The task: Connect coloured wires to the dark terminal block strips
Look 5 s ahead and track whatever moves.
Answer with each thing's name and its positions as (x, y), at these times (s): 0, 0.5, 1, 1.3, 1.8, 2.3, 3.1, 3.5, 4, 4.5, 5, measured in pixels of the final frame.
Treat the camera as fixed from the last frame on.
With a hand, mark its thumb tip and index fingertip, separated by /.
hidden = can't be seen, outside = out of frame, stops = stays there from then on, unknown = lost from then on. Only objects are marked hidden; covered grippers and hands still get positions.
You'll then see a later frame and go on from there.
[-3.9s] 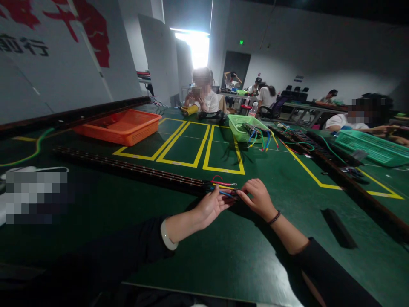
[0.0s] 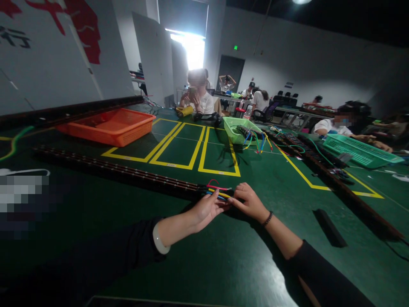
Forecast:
dark terminal strip with short red, yellow and blue wires: (135, 174) (134, 175) (133, 175) (133, 175) (131, 174) (128, 167) (130, 162) (126, 163) (122, 163) (124, 165) (126, 164)
left hand: (220, 189)/(226, 194) (219, 188)/(225, 192) (218, 189)/(224, 192) (219, 190)/(225, 192) (218, 189)/(225, 192) (215, 186)/(223, 191) (214, 180)/(223, 183) (222, 186)/(225, 191) (226, 191)/(227, 193) (216, 179)/(222, 184) (215, 180)/(220, 183)
right hand: (230, 199)/(237, 204) (230, 198)/(236, 205) (230, 198)/(236, 205) (231, 198)/(237, 205) (230, 196)/(236, 204) (229, 185)/(233, 193) (226, 191)/(228, 193) (226, 190)/(233, 194) (224, 189)/(223, 176) (220, 184)/(222, 187) (221, 192)/(216, 183)

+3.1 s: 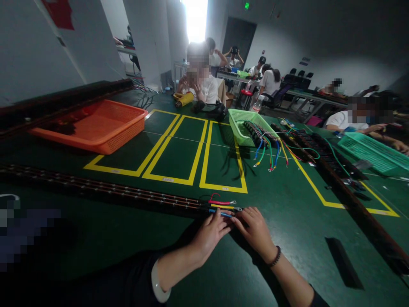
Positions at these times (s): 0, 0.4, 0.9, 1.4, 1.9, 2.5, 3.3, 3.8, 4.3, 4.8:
dark terminal strip with short red, yellow and blue wires: (115, 191) (109, 193) (103, 196) (106, 197) (108, 196) (107, 195) stops
left hand: (220, 210)/(229, 211) (229, 219)/(232, 222) (234, 229)/(235, 228) (221, 210)/(228, 214) (221, 209)/(226, 211) (218, 208)/(230, 215) (220, 209)/(226, 216) (218, 208)/(228, 216) (216, 206)/(227, 216) (219, 209)/(228, 212)
right hand: (233, 220)/(235, 220) (232, 217)/(239, 221) (230, 217)/(229, 201) (226, 213)/(227, 214) (227, 224)/(221, 211) (225, 209)/(231, 213) (231, 208)/(237, 214) (230, 207)/(239, 217) (232, 207)/(242, 218) (229, 215)/(237, 225)

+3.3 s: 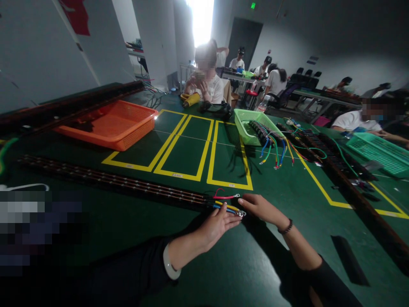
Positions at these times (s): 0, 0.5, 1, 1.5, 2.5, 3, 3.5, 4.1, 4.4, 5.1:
left hand: (227, 203)/(233, 210) (226, 202)/(235, 210) (224, 200)/(234, 209) (226, 202)/(234, 206) (229, 206)/(235, 209) (224, 200)/(228, 202) (224, 200)/(231, 203) (224, 201)/(232, 209) stops
right hand: (238, 202)/(243, 209) (237, 201)/(245, 211) (239, 201)/(248, 212) (236, 209)/(243, 219) (226, 203)/(225, 200) (227, 205)/(226, 206) (229, 209)/(225, 199) (230, 194)/(235, 201) (231, 194)/(236, 203) (234, 202)/(241, 212)

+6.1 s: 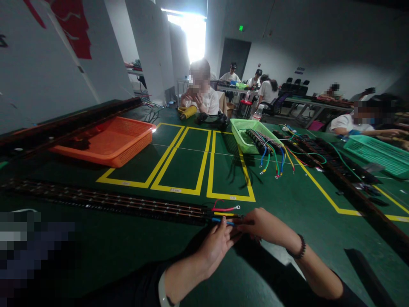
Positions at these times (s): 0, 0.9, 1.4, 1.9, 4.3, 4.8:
dark terminal strip with short red, yellow and blue wires: (120, 203) (121, 205) (140, 205) (149, 211) (270, 134) (267, 140)
left hand: (225, 216)/(237, 219) (241, 240)/(244, 238) (233, 232)/(229, 223) (238, 239)/(239, 228) unknown
right hand: (239, 227)/(245, 236) (219, 225)/(216, 212) (243, 217)/(238, 210) (191, 236)/(194, 197) (266, 138)/(279, 138) (257, 125)/(266, 125)

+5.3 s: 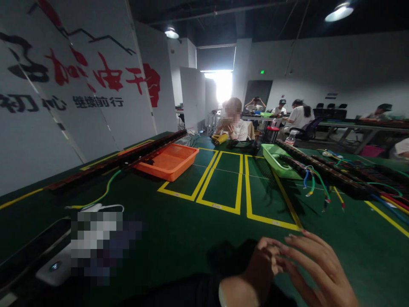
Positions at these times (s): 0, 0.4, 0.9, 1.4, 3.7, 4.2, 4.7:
dark terminal strip with long green, red and blue wires: (133, 157) (133, 157) (138, 155) (138, 156) hidden (158, 178) (203, 198)
right hand: (289, 264)/(281, 251) (279, 277)/(273, 260) (278, 269)/(270, 252) (275, 263)/(263, 251) (279, 260)/(270, 245) (238, 200)/(232, 182) (269, 211)/(260, 193)

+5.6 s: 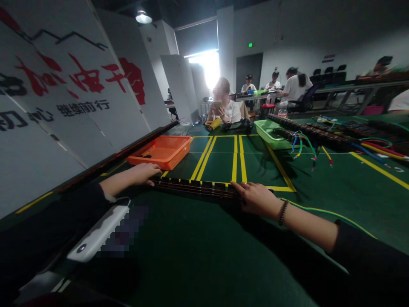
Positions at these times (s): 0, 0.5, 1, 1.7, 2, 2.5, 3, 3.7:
dark terminal strip with long green, red and blue wires: (195, 188) (174, 190) (191, 194) (185, 191) (187, 190) (185, 192) (180, 191) (180, 191)
right hand: (244, 201)/(231, 183) (214, 208)/(212, 193) (267, 212)/(262, 204) (267, 218)/(274, 226) (267, 216)/(275, 225) (267, 216)/(274, 222) (266, 219)/(258, 205) (264, 219)/(256, 205)

